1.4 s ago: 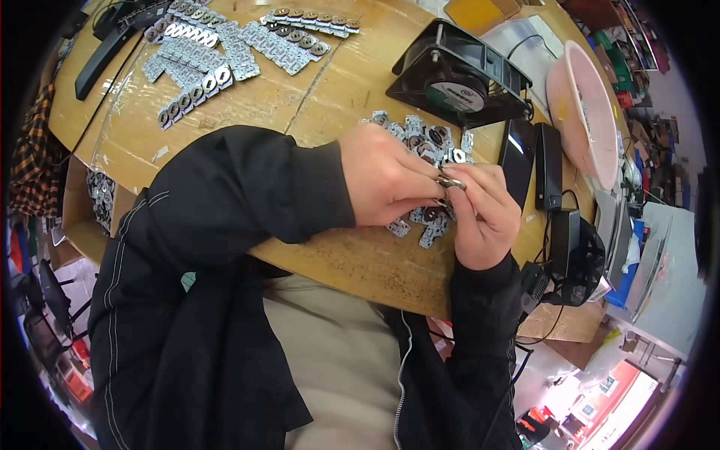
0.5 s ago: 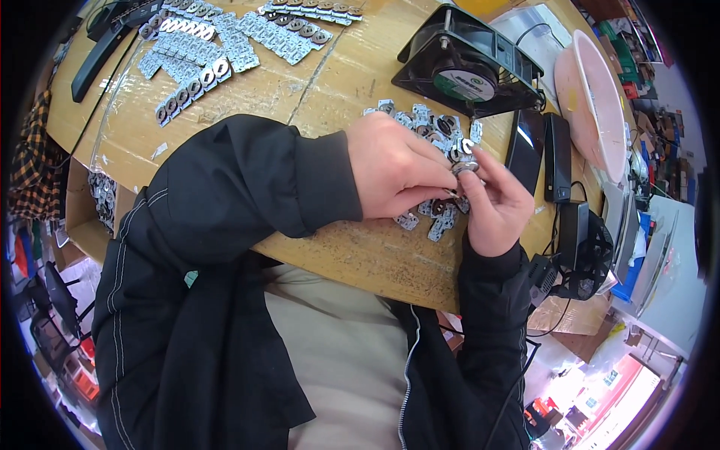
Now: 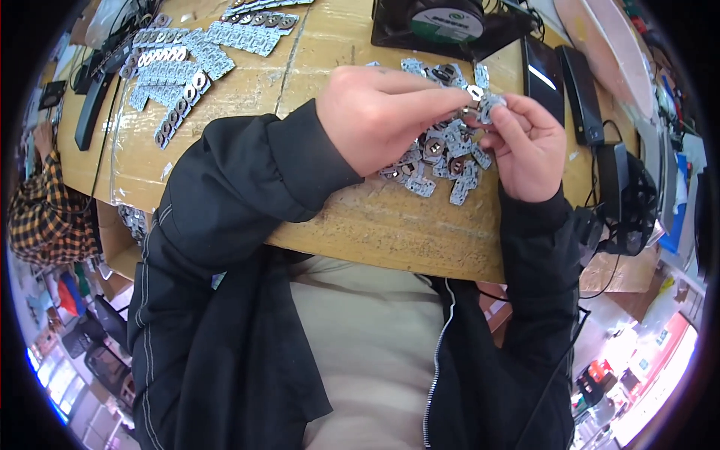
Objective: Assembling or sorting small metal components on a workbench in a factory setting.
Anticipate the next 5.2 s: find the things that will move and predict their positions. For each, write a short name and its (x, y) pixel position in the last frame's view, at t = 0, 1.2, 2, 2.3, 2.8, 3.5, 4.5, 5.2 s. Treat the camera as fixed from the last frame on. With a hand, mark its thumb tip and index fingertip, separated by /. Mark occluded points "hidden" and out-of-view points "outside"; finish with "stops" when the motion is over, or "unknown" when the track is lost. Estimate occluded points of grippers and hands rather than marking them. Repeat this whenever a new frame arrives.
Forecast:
strip of small circuit boards with coin-cell holders: (470, 108) (445, 116) (445, 115) (446, 115) (435, 106) (426, 118) (372, 91) (369, 74)
left hand: (430, 112)/(467, 98) (417, 116)/(439, 102) (418, 117)/(438, 105) (425, 119)/(440, 106) (435, 114)/(440, 101) (411, 120)/(425, 108) (352, 89)/(366, 73) (344, 77)/(353, 60)
right hand: (496, 109)/(487, 91) (477, 118)/(470, 100) (476, 121)/(468, 105) (482, 113)/(471, 98) (487, 120)/(481, 104) (454, 131)/(458, 120) (394, 118)/(407, 114) (412, 105)/(428, 115)

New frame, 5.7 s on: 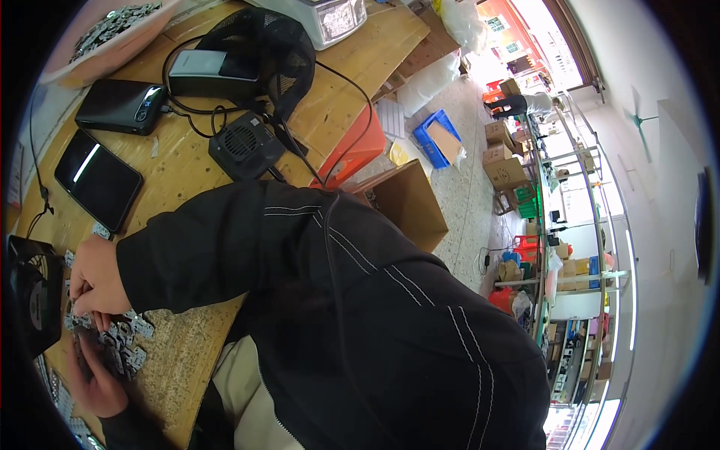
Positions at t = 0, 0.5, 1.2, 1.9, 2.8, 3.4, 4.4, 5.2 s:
strip of small circuit boards with coin-cell holders: (79, 332) (79, 330) (76, 323) (96, 313) (94, 316) (87, 321) (89, 326) (92, 317)
left hand: (84, 345)/(72, 329) (84, 347)/(72, 329) (75, 341)/(65, 323) (102, 332)/(91, 323) (97, 335)/(85, 323) (95, 336)/(81, 324) (95, 336)/(88, 323) unknown
right hand: (82, 307)/(89, 307) (82, 306)/(88, 308) (77, 314)/(77, 308) (94, 284)/(88, 279) (95, 299)/(91, 296) (91, 292)/(81, 288) (96, 303)/(86, 294) (94, 297)/(92, 292)

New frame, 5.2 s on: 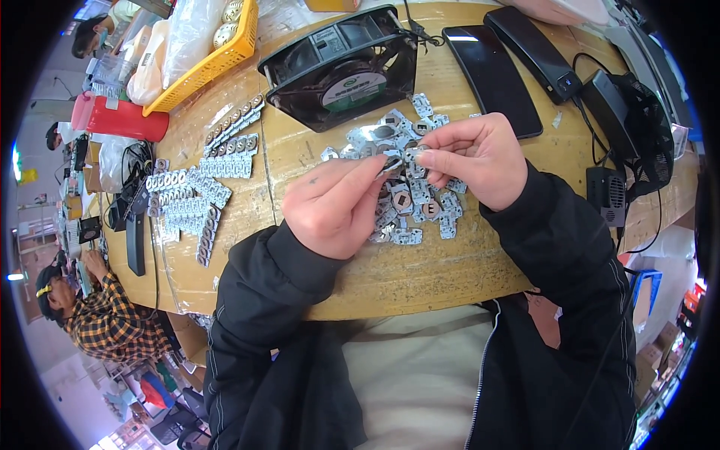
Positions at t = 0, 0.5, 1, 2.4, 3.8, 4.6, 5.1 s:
strip of small circuit boards with coin-cell holders: (393, 163) (382, 157) (396, 180) (401, 165) (394, 162) (406, 170) (405, 164)
right hand: (422, 156)/(416, 149) (425, 160)/(416, 146) (424, 181)/(415, 170) (422, 159)/(417, 151) (429, 166)/(425, 151) (430, 143)/(422, 133) (425, 158)/(418, 148)

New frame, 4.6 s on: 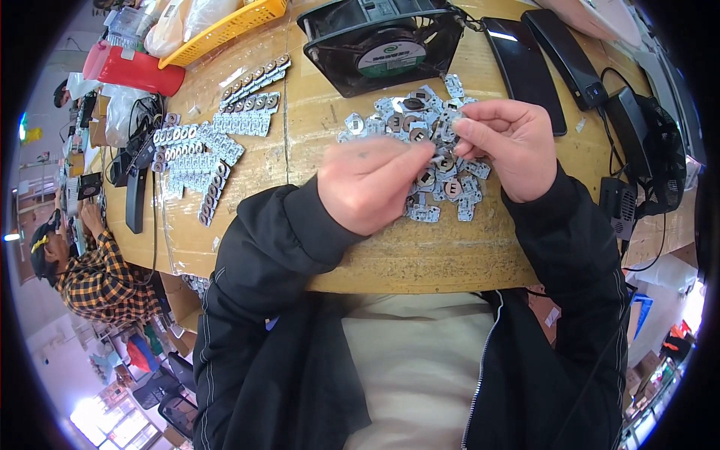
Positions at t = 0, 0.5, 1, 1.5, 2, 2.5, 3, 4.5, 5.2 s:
strip of small circuit boards with coin-cell holders: (213, 192) (213, 192) (213, 192) (213, 192) (213, 192) (213, 192) (213, 192) (201, 197) (274, 156)
left hand: (414, 158)/(434, 147) (394, 159)/(421, 137) (410, 148)/(416, 128) (412, 159)/(427, 141) (410, 150)/(428, 129) (408, 146)/(426, 131) (410, 147)/(427, 134) (218, 186)/(203, 184) (274, 151)/(294, 150)
right hand: (460, 124)/(452, 113) (453, 138)/(446, 127) (457, 148)/(450, 135) (447, 153)/(440, 139) (446, 137)/(438, 124) (444, 138)/(434, 125) (444, 141)/(437, 128) (482, 98)/(479, 89) (468, 106)/(468, 99)

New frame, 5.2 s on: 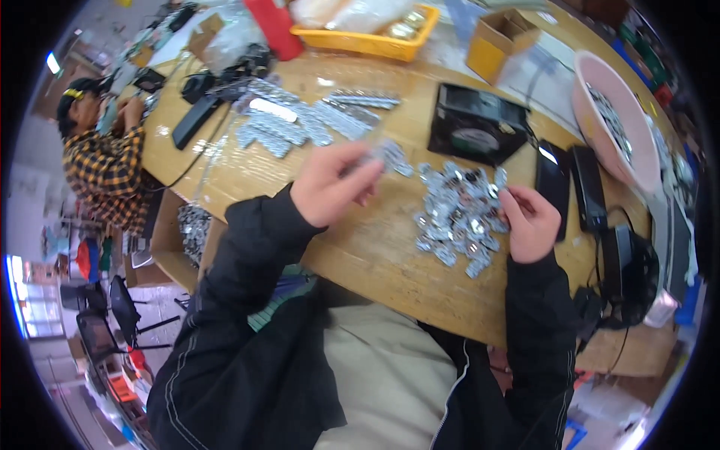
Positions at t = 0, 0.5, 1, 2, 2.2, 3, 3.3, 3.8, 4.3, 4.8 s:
strip of small circuit boards with coin-cell holders: (377, 157) (476, 191) (465, 206) (477, 198) (472, 200) (471, 202) (471, 202) (472, 205) (469, 210) (470, 203)
left hand: (371, 154)/(378, 163) (468, 202)/(446, 194) (458, 217)/(452, 208) (454, 207)/(462, 198) (450, 202)/(465, 191) (445, 201)/(446, 195) (451, 203)/(452, 197) (451, 206)/(461, 196) (452, 216)/(465, 203) (459, 210)/(463, 201)
right hand: (503, 194)/(504, 189) (498, 204)/(496, 193) (488, 218)/(487, 208) (502, 204)/(505, 192) (493, 203)/(490, 191) (487, 206)/(485, 196) (489, 205)/(485, 196) (495, 211)/(494, 201) (487, 222)/(483, 212) (494, 214)/(500, 204)

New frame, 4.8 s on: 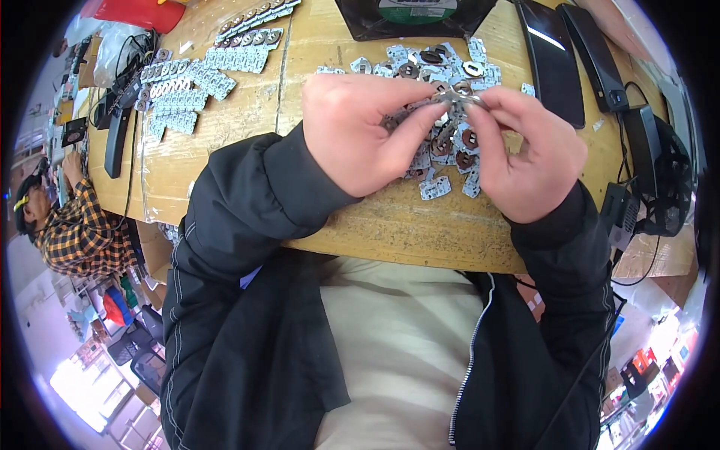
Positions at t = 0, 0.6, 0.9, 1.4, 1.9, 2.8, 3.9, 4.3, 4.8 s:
strip of small circuit boards with coin-cell holders: (436, 99) (443, 94) (440, 92) (445, 88) (436, 116) (447, 98) stops
left hand: (428, 110)/(431, 94) (413, 103)/(438, 88) (413, 99)/(434, 83) (417, 101)/(436, 85) (432, 123)/(442, 107) (407, 112)/(439, 97) unknown
right hand: (485, 104)/(489, 88) (468, 92)/(462, 78) (470, 93)/(464, 78) (494, 83)/(485, 69) (474, 119)/(467, 104) (472, 98)/(465, 80) (473, 98)/(460, 82) (474, 101)/(462, 84) (477, 98)/(465, 84)

